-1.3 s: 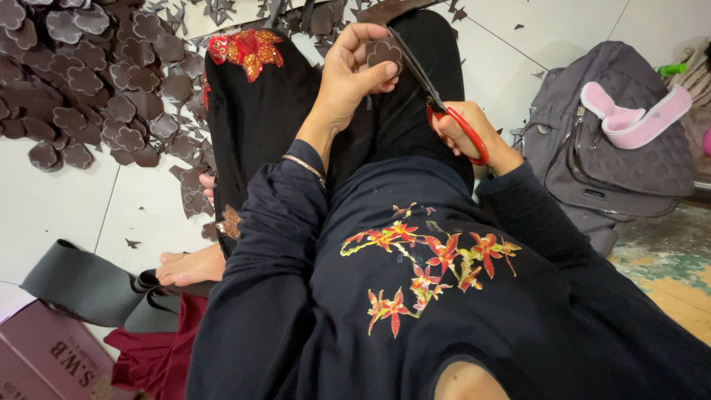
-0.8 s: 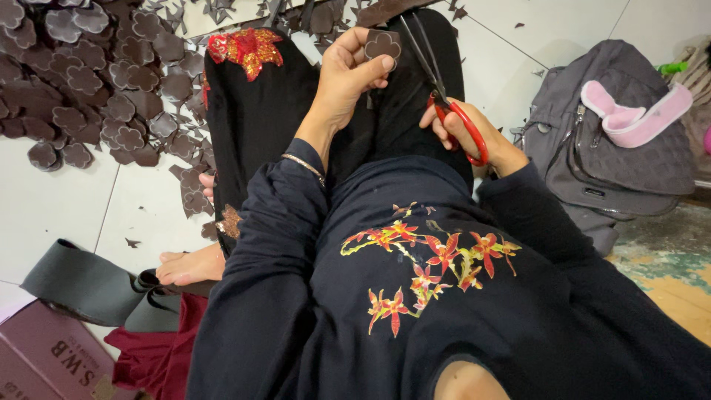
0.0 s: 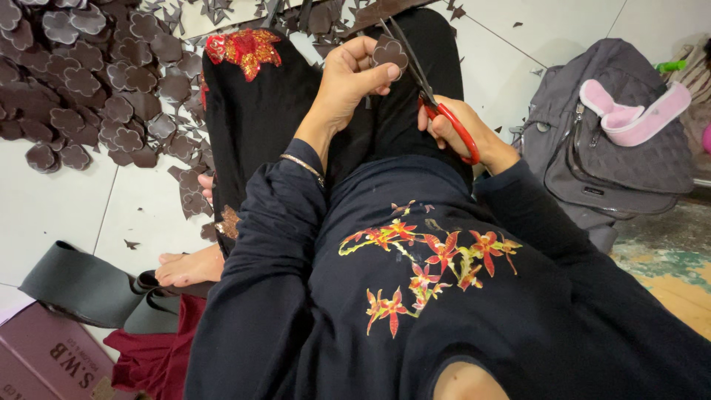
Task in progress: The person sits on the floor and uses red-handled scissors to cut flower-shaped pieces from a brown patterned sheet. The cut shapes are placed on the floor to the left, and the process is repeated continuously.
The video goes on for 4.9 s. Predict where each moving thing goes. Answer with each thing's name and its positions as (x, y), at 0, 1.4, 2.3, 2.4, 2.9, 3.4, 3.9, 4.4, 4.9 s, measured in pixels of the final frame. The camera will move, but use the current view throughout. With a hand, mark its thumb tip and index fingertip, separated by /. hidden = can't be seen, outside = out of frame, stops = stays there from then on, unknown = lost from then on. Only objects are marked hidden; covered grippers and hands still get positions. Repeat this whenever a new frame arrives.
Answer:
right hand: (433, 119)/(421, 126) (427, 120)/(416, 119) (429, 111)/(434, 129) (434, 110)/(434, 129) (427, 118)/(418, 121) (434, 118)/(418, 127) (427, 111)/(425, 130) (426, 104)/(423, 127) (432, 117)/(422, 122)

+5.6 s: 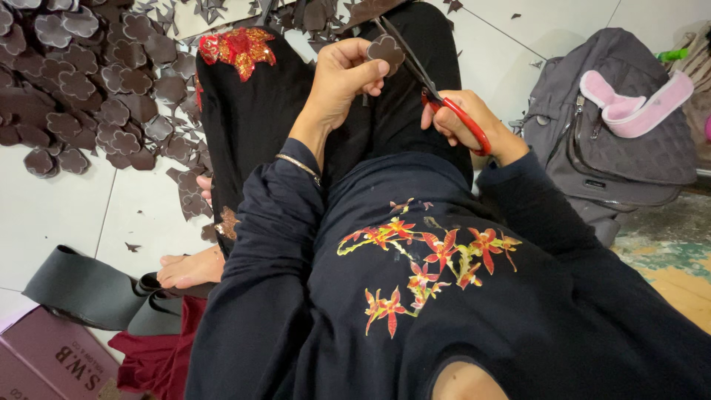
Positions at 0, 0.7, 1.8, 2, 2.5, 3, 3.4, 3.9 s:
left hand: (395, 54)/(393, 50) (384, 42)/(389, 46) (392, 52)/(386, 52) (394, 56)/(387, 56) (394, 55)/(386, 57) (393, 55)/(384, 57) (389, 49)/(387, 49) (388, 52)/(390, 19)
right hand: (434, 108)/(425, 125) (429, 109)/(420, 123) (448, 108)/(422, 129) (448, 111)/(424, 130) (446, 113)/(419, 130) (446, 112)/(428, 134) (433, 95)/(423, 127) (432, 116)/(425, 120)

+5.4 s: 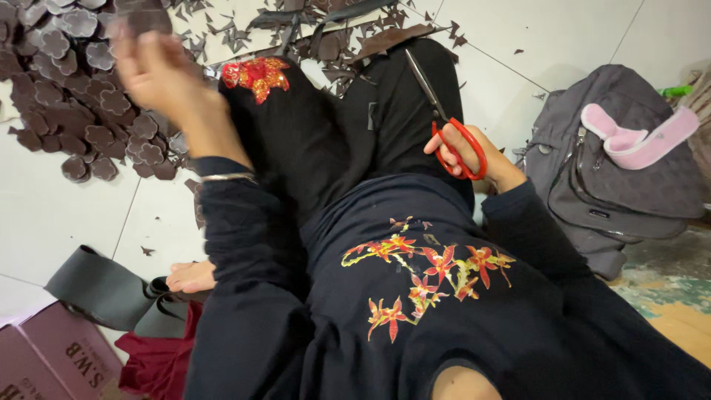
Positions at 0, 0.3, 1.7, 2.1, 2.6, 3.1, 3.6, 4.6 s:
red-handled scissors: (442, 120) (440, 119) (556, 77) (555, 74) (546, 76) (492, 94) (476, 45) (436, 148)
brown flower-patterned sheet: (391, 39) (391, 39) (464, 63) (450, 72) (454, 95) (445, 144) (410, 81) (351, 60)
left hand: (142, 11)/outside outside (387, 114)/(384, 50) (380, 119)/(393, 81) (388, 134)/(410, 129) (394, 158)/(401, 169) (401, 103)/(406, 102) (393, 102)/(401, 106)
right hand: (438, 118)/(421, 150) (434, 116)/(418, 148) (482, 124)/(488, 84) (502, 109)/(520, 73) (509, 101)/(530, 61) (505, 115)/(491, 78) (440, 57)/(456, 12) (431, 175)/(408, 144)

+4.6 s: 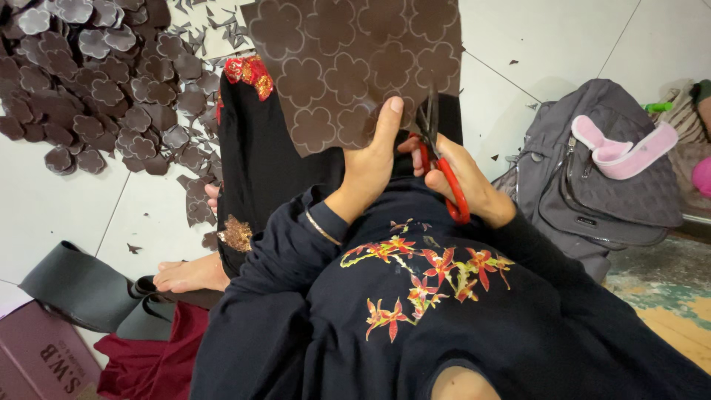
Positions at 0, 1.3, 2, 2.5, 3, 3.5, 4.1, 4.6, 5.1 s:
brown flower-patterned sheet: (355, 61) (358, 92) (360, 93) (361, 97) (368, 102) (369, 105) (371, 106) (363, 104) (355, 87)
left hand: (395, 105)/(402, 109) (411, 125)/(420, 137) (416, 128)/(427, 163) (419, 133)/(430, 163) (424, 140)/(436, 143) (433, 152)/(441, 147) (435, 152)/(443, 145) (422, 140)/(433, 178) (404, 132)/(418, 154)
right hand: (430, 178)/(406, 147) (446, 184)/(412, 176) (443, 186)/(421, 180) (440, 189)/(419, 182) (441, 182)/(412, 166) (440, 183)/(412, 160) (440, 184)/(412, 163) (443, 182)/(420, 177) (441, 172)/(419, 173)

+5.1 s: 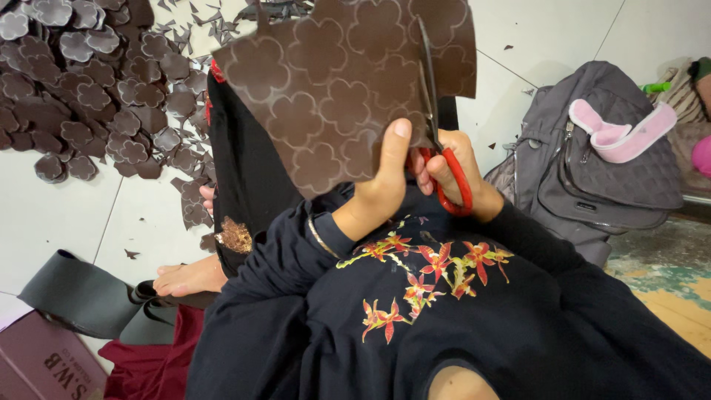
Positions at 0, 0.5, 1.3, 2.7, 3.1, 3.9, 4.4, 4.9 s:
red-handled scissors: (435, 139) (476, 123) (467, 80) (454, 161) (457, 162) (455, 159) (457, 158) (459, 148)
brown flower-patterned sheet: (347, 80) (337, 46) (380, 47) (375, 51) (378, 54) (373, 53) (371, 54) (371, 44)
left hand: (399, 125)/(414, 146) (347, 85)/(343, 69) (392, 87)/(392, 66) (419, 117)/(394, 85) (419, 117)/(402, 88) (422, 120)/(403, 91) (420, 119)/(403, 91) (414, 114)/(403, 83)
right hand: (437, 164)/(416, 165) (472, 161)/(456, 138) (434, 105)/(444, 96) (460, 192)/(435, 176) (471, 190)/(448, 184) (462, 187)/(455, 187) (461, 185)/(461, 189) (469, 179)/(455, 179)

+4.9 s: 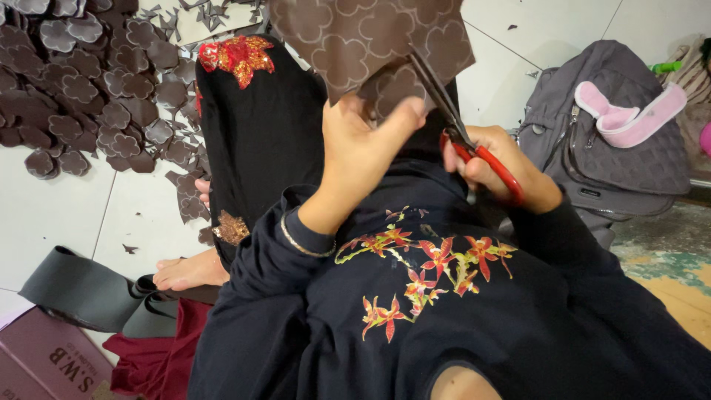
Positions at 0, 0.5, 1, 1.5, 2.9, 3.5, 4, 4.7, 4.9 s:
red-handled scissors: (461, 136) (479, 120) (449, 134) (447, 134) (445, 132) (448, 130) (464, 121) (445, 137) (445, 137)
small brown piece with flower outline: (397, 91) (408, 90) (411, 95) (410, 97) (412, 100) (413, 101) (402, 86) (409, 94) (407, 93)
left hand: (414, 102)/(403, 68) (410, 90)/(402, 66) (412, 94)/(397, 79) (411, 97)/(395, 87) (414, 98)/(398, 95) (412, 97)/(401, 87) (399, 90)/(382, 79) (412, 97)/(388, 77) (418, 99)/(392, 71)
right hand: (471, 168)/(457, 167) (478, 155)/(450, 134) (453, 170)/(423, 145) (455, 171)/(430, 155) (483, 181)/(422, 163) (475, 175)/(433, 164) (468, 168)/(430, 118) (461, 178)/(416, 141) (463, 182)/(418, 147)

